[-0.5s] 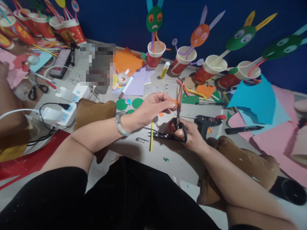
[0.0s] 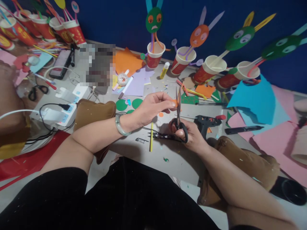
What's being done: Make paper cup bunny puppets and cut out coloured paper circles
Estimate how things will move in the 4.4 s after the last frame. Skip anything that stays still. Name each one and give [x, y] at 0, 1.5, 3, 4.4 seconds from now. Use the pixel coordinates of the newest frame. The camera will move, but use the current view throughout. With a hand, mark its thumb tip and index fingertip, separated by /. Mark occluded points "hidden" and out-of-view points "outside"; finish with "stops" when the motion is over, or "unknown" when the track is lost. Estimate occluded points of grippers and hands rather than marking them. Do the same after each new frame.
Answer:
left hand: [179, 102]/[168, 104] [180, 103]/[168, 104] [189, 106]/[170, 105] [180, 103]/[167, 103]

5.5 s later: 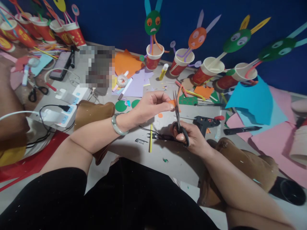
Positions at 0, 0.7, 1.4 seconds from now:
left hand: [183, 108]/[166, 106] [181, 106]/[166, 105] [176, 103]/[164, 103]

